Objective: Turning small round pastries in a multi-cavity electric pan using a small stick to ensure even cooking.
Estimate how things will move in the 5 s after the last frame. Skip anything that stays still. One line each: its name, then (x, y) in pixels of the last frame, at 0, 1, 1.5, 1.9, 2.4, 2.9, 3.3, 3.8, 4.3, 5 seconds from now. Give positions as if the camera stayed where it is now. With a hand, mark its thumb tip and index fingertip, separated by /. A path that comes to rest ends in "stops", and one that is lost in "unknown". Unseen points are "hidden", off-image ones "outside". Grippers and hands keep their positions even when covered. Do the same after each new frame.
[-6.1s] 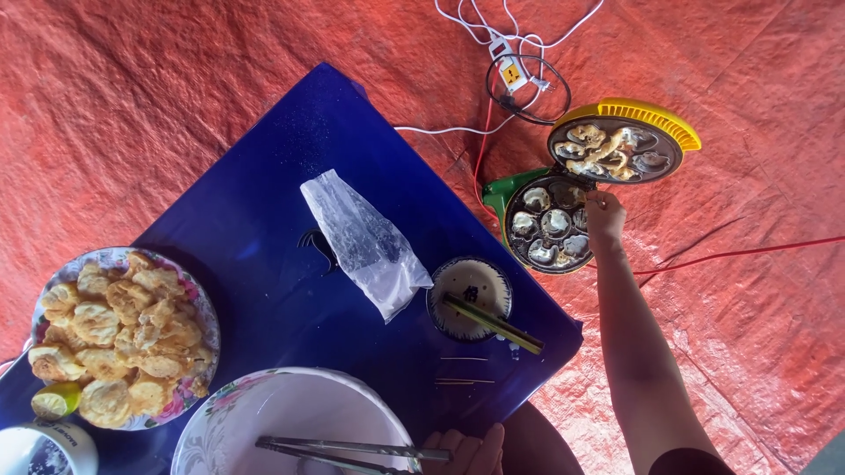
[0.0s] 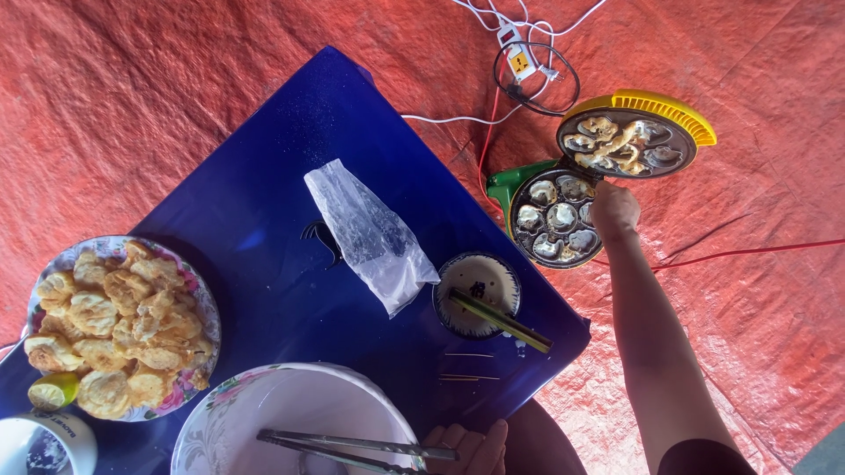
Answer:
left hand: (499, 432)/(500, 423) (499, 431)/(501, 421) (498, 432)/(500, 421) (497, 433)/(500, 423) (498, 435)/(499, 423) (499, 435)/(499, 424) (498, 436)/(501, 425) (497, 438)/(498, 423) (501, 450)/(502, 422) (501, 431)/(503, 423)
right hand: (608, 200)/(601, 204) (604, 203)/(602, 202) (612, 198)/(600, 201) (617, 196)/(606, 206) (610, 190)/(606, 195) (607, 189)/(601, 199) (606, 189)/(596, 198) (600, 191)/(597, 192) (601, 186)/(596, 187) (610, 189)/(602, 193)

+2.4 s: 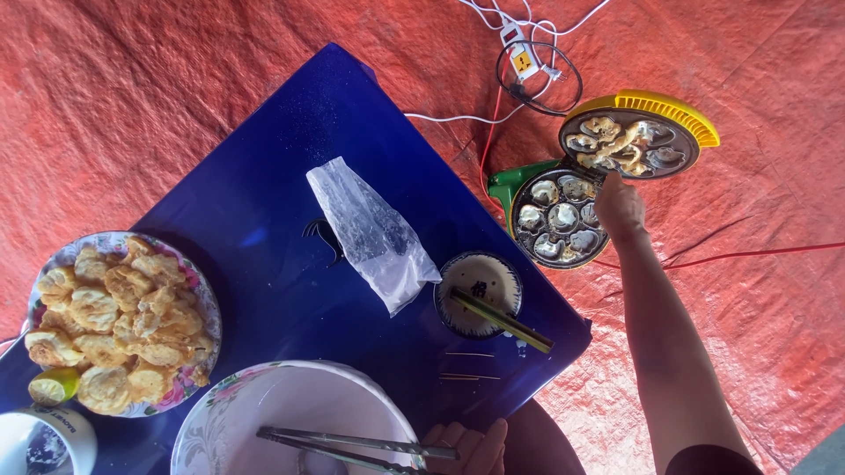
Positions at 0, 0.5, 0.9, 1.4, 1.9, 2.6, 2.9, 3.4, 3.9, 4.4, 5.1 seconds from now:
right hand: (612, 190)/(608, 196) (609, 190)/(603, 200) (608, 190)/(598, 199) (602, 192)/(599, 193) (603, 187)/(598, 188) (613, 190)/(604, 194) (613, 187)/(604, 188) (610, 189)/(598, 190) (608, 187)/(596, 189) (609, 192)/(601, 186) (600, 181)/(592, 190)

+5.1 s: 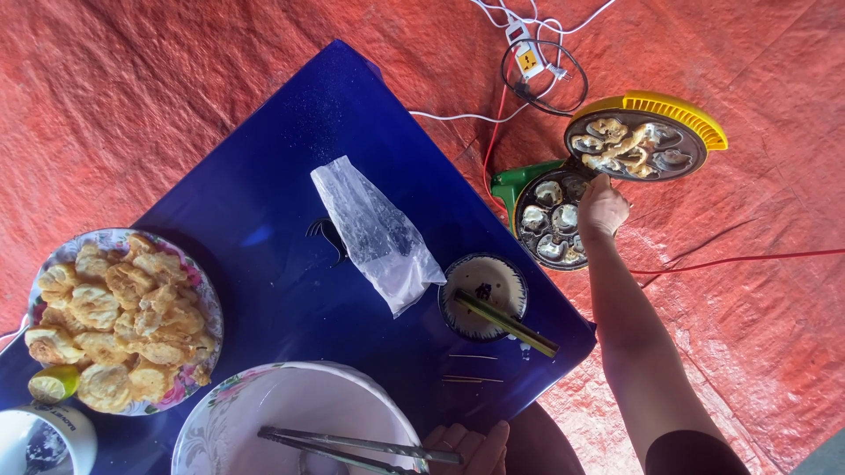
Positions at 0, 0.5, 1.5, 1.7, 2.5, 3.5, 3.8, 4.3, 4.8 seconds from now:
right hand: (601, 182)/(593, 191) (603, 192)/(587, 204) (594, 190)/(588, 199) (596, 189)/(595, 192) (594, 194)/(593, 185) (594, 193)/(594, 181) (594, 199)/(594, 184) (598, 192)/(593, 186) (595, 191)/(588, 193)

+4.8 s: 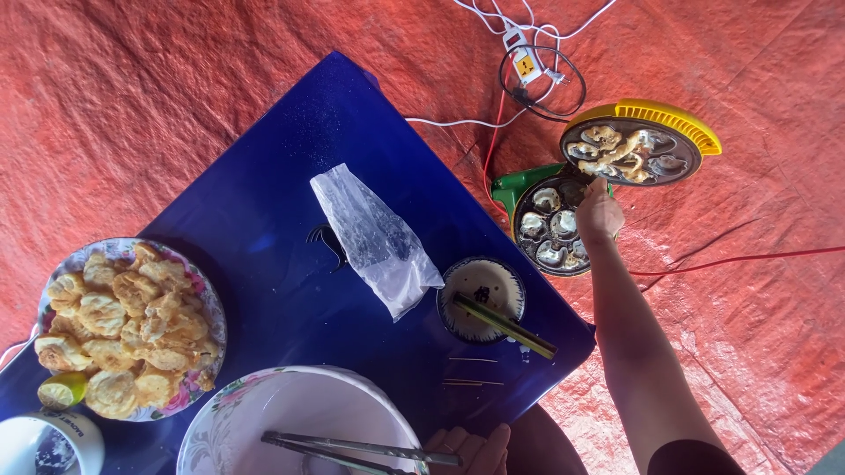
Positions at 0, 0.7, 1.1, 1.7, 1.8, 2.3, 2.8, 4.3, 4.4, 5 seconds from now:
thin wooden toothpick: (597, 178) (604, 195) (605, 195) (595, 196) (595, 197) (591, 192) (603, 194) stops
right hand: (597, 192)/(590, 194) (611, 209)/(613, 195) (614, 197)/(607, 198) (611, 197)/(598, 203) (611, 194)/(598, 198) (601, 195)/(595, 199) (615, 197)/(607, 207) stops

